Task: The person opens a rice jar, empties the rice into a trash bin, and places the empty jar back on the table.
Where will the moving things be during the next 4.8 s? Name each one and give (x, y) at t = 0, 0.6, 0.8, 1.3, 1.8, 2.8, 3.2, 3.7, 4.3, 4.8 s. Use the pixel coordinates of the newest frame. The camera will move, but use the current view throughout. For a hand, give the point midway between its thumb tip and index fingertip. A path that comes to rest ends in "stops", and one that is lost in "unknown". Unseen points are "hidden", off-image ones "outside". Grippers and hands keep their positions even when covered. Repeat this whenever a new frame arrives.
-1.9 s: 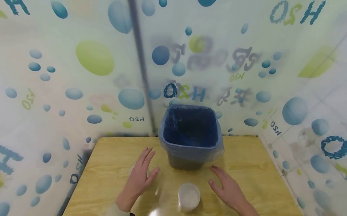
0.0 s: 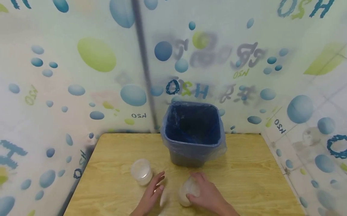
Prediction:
clear plastic jar of rice: (188, 193) (188, 184) (188, 184) (187, 183) (186, 183) (187, 181) (189, 181) (187, 180) stops
clear plastic jar lid: (195, 187) (200, 179) (201, 177) (199, 178) (196, 180) (195, 178) stops
left hand: (161, 180) (177, 186) (179, 186) (184, 184) (184, 185) (184, 182) (184, 182) (184, 180) stops
right hand: (186, 185) (191, 175) (191, 174) (189, 175) (186, 176) (198, 171) (191, 172) (187, 171) (189, 173) (187, 175)

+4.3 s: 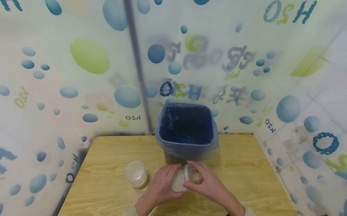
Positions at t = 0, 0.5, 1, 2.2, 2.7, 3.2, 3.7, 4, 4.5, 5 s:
left hand: (179, 179) (177, 179) (178, 180) (179, 179) (181, 181) (182, 181) (180, 181) (180, 175) (183, 173) (184, 174)
right hand: (183, 173) (181, 175) (181, 178) (182, 174) (182, 179) (182, 184) (181, 188) (179, 175) (179, 163) (180, 168)

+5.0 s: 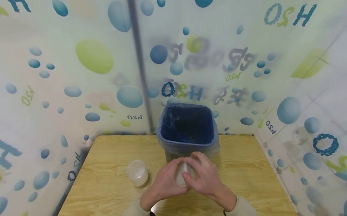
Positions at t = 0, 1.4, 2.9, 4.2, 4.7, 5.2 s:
right hand: (181, 166) (180, 170) (183, 173) (187, 163) (185, 168) (186, 173)

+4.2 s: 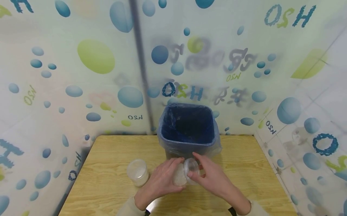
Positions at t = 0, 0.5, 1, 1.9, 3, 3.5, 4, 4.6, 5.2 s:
right hand: (188, 163) (186, 168) (186, 173) (189, 162) (187, 169) (189, 163) (188, 169) (187, 164) (185, 168)

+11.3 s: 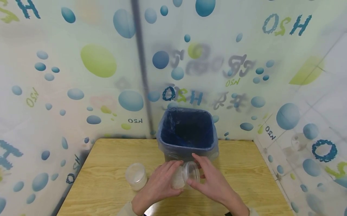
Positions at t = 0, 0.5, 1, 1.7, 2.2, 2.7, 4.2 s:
clear plastic jar of rice: (181, 176) (181, 176) (179, 175) (178, 173) (177, 172) (175, 170) (165, 142)
clear plastic jar lid: (191, 174) (191, 174) (199, 173) (212, 180) (214, 187) (218, 192) (217, 194)
left hand: (180, 177) (179, 177) (178, 175) (175, 174) (174, 173) (173, 170) (161, 143)
right hand: (186, 168) (184, 169) (191, 170) (203, 177) (206, 186) (210, 192) (218, 164)

